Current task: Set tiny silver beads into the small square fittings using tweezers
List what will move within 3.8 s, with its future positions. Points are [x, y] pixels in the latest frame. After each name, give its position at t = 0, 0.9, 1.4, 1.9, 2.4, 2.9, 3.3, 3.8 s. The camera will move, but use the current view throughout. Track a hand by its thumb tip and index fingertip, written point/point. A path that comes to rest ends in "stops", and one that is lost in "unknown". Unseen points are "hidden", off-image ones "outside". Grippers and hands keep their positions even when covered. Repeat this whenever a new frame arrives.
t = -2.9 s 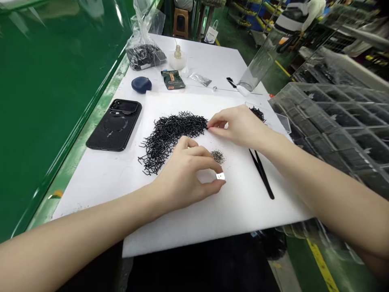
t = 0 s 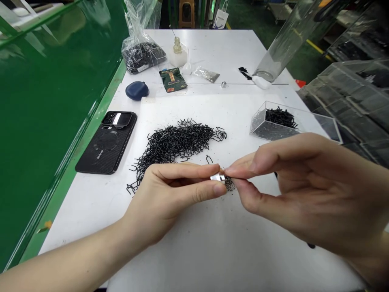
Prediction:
small silver metal block: [218, 178] [219, 185] [219, 182] [223, 205] [226, 223] stops
small black U-shaped fitting: [230, 177] [235, 184] [236, 181] [250, 146] [249, 149] [247, 155] [253, 150] [288, 95]
left hand: [244, 196]/[220, 172] [249, 211]/[223, 182] [250, 211]/[222, 177] [237, 222]/[246, 232] [236, 232]/[249, 195] [217, 211]/[274, 163] [206, 190]/[257, 155] [210, 215]/[247, 207]
right hand: [230, 178]/[249, 176] [232, 180]/[250, 187] [226, 184]/[251, 177] [243, 149]/[280, 130] [240, 154]/[270, 136] [237, 160]/[270, 146] [242, 157]/[285, 146] [289, 95]/[290, 93]

